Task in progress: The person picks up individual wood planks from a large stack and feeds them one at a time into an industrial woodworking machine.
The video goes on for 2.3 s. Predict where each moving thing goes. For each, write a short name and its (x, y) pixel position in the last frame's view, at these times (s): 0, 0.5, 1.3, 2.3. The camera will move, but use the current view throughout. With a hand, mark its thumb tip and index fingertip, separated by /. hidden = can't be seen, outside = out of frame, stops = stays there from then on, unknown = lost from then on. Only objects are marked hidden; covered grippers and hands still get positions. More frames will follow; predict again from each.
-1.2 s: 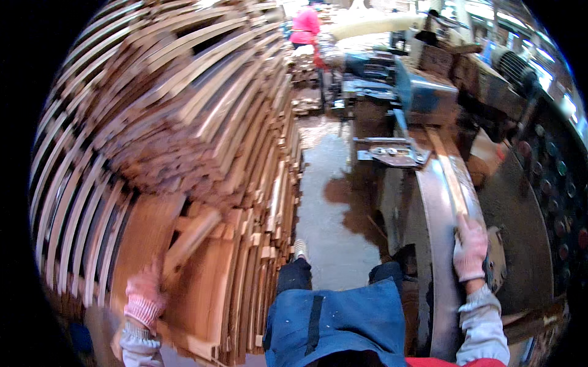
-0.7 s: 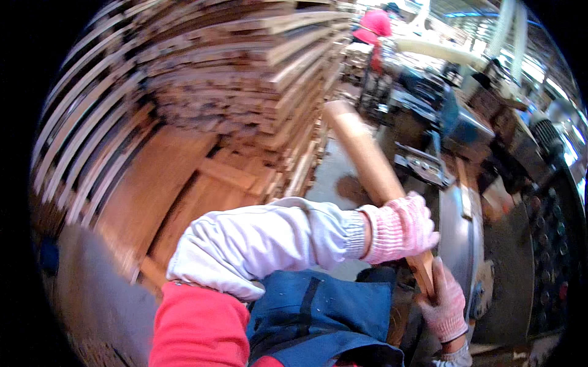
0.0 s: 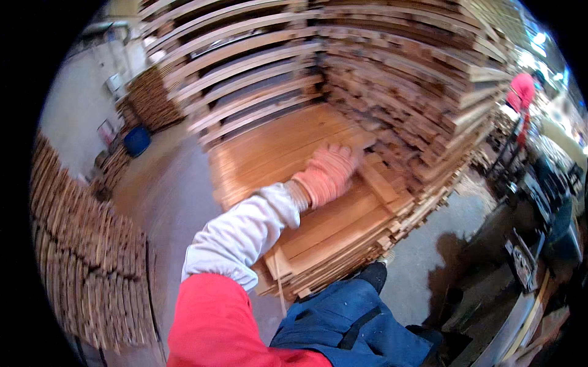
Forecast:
narrow wood plank: (526, 323) (518, 333) hidden (545, 293)
narrow wood plank: (308, 174) (293, 164) (441, 256) (555, 303)
left hand: (349, 185)/(358, 156) (294, 171)/(304, 148) (449, 282)/(455, 276) (294, 162)/(303, 133)
right hand: (512, 349)/(531, 342) outside (498, 340)/(517, 316) (516, 329)/(535, 327)

